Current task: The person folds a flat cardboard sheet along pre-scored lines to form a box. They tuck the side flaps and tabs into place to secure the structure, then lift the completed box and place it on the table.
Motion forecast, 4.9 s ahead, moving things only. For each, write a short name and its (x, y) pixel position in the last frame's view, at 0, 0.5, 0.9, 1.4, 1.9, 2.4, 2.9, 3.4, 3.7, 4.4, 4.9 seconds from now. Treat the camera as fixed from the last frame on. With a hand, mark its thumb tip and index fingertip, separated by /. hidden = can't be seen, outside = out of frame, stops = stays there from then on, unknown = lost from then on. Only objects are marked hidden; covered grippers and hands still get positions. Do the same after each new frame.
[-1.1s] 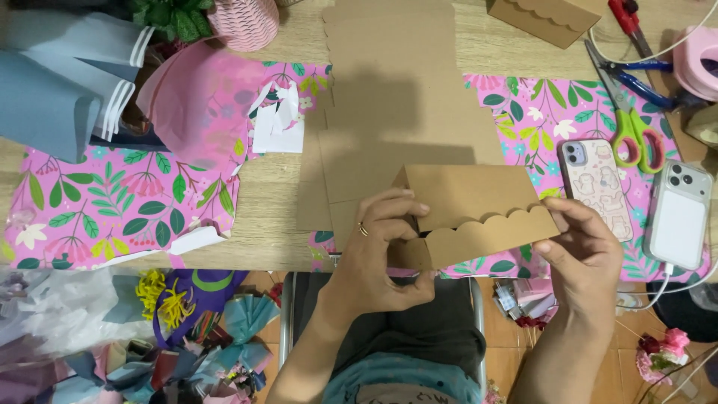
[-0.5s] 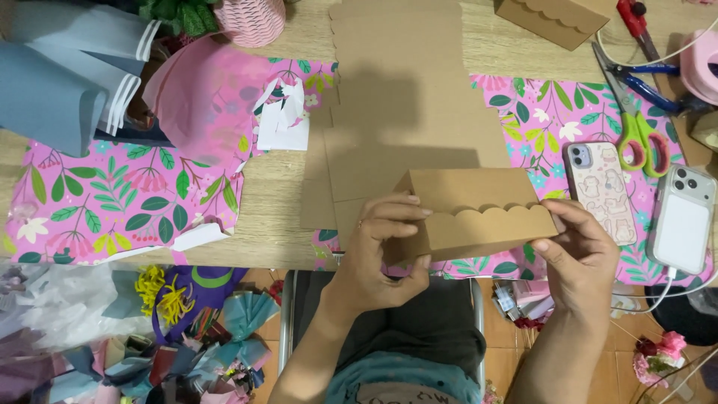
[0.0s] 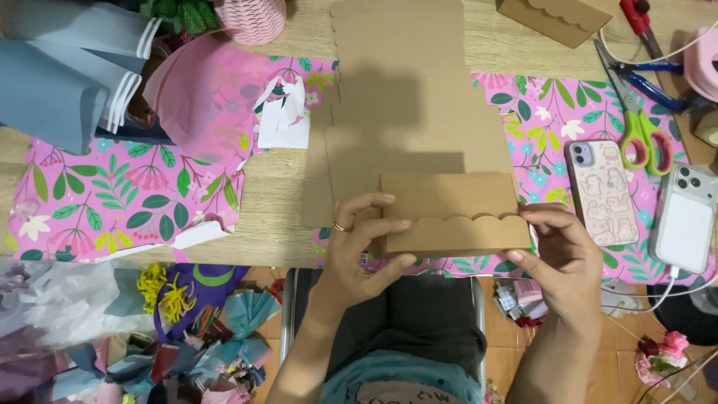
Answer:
brown cardboard box with scalloped flap: (451, 215) (455, 219) (454, 219) (452, 218) (452, 222) (550, 147) (460, 205) (446, 221) (447, 224) (439, 222) outside
left hand: (411, 256)/(406, 225) (423, 259)/(401, 185) (421, 256)/(403, 185) (424, 257)/(403, 184) (428, 269)/(392, 177) (408, 233)/(364, 157) (409, 224)/(403, 172) (330, 158)/(326, 127) (404, 190)/(385, 147) (388, 191)/(378, 156) (391, 193)/(391, 160)
right hand: (511, 252)/(527, 217) (517, 263)/(526, 231) (517, 264)/(530, 235) (515, 253)/(530, 219) (503, 267)/(515, 182) (584, 217)/(559, 172) (542, 229)/(536, 171) (549, 175)/(544, 135) (502, 186)/(494, 145) (498, 235)/(488, 195) (711, 21)/(693, 2)

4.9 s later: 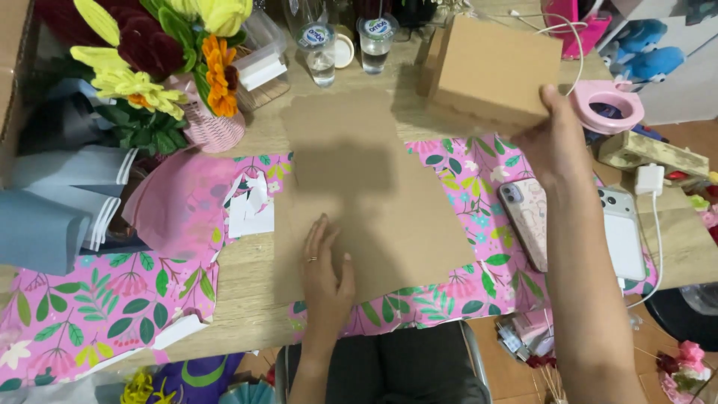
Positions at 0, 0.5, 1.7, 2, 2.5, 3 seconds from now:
brown cardboard box with scalloped flap: (494, 74) (482, 31) (474, 42) (474, 42) (475, 57) (473, 62)
brown cardboard box with scalloped flap: (430, 70) (430, 70) (430, 70) (430, 70) (472, 101) (468, 109)
left hand: (344, 256)/(339, 228) (347, 252)/(351, 237) (411, 87)/(405, 64) (419, 75)/(409, 52) (430, 103)/(418, 84) (422, 102)/(419, 92)
right hand: (546, 89)/(534, 76) (524, 25)/(526, 33) (553, 34)/(518, 58) (544, 54)/(518, 69) (506, 109)/(505, 86) (501, 112)/(504, 94)

